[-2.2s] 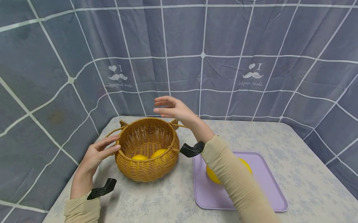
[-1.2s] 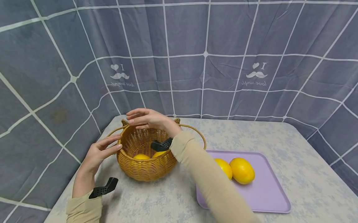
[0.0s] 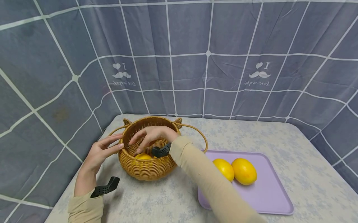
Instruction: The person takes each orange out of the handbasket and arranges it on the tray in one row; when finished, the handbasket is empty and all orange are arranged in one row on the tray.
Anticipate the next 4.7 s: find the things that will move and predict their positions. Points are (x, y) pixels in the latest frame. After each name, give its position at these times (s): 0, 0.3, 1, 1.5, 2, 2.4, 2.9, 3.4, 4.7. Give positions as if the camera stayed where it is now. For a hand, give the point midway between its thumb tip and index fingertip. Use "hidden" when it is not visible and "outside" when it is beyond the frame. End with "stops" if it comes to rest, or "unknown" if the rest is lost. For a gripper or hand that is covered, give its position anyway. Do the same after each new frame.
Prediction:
orange: (144, 159) (144, 159) (143, 157) (142, 155) (141, 154) (140, 153) (139, 150) (140, 142) (223, 140)
right hand: (131, 149) (134, 153) (135, 155) (134, 153) (135, 153) (134, 151) (132, 146) (138, 137) (229, 139)

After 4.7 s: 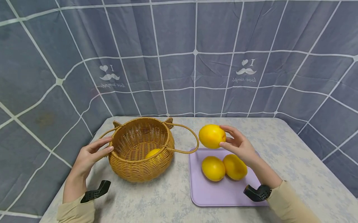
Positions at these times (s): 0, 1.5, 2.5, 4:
orange: (212, 136) (256, 159) (253, 167) (249, 170)
right hand: (218, 135) (261, 161) (257, 167) (249, 170)

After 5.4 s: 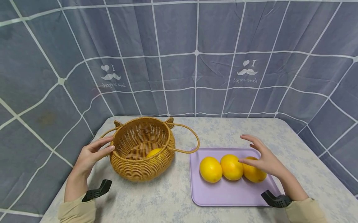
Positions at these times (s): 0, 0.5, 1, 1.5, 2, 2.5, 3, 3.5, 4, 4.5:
orange: (156, 154) (156, 154) (156, 154) (156, 154) (156, 154) (156, 154) (156, 154) (156, 154) (156, 154) (145, 159)
right hand: (238, 149) (203, 128) (168, 122) (144, 122) (128, 133) (126, 137) (129, 148) (132, 155) (137, 157) (137, 159)

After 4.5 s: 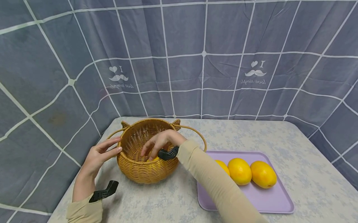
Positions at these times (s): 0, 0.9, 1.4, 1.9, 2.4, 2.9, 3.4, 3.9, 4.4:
orange: (153, 159) (147, 160) (146, 159) (146, 158) (146, 156) (145, 156) (140, 152) (144, 148) (163, 138)
right hand: (143, 159) (142, 160) (143, 159) (142, 159) (142, 159) (141, 158) (137, 150) (142, 143) (160, 133)

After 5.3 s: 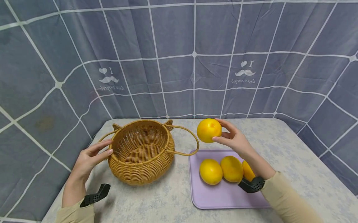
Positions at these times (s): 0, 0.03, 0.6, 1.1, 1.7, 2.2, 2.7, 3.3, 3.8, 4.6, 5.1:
orange: (209, 131) (211, 131) (242, 140) (265, 143) (274, 152) (276, 158) (275, 163) (271, 164) (267, 167) (267, 172) (268, 174)
right hand: (212, 128) (215, 129) (246, 138) (270, 142) (279, 148) (279, 151) (277, 154) (271, 159) (267, 163) (266, 169) (265, 171)

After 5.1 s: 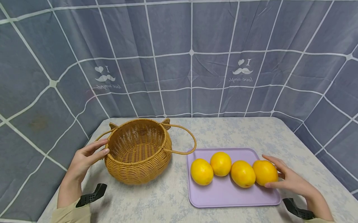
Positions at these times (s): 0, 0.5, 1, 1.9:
right hand: (262, 169) (261, 170) (256, 171) (253, 166)

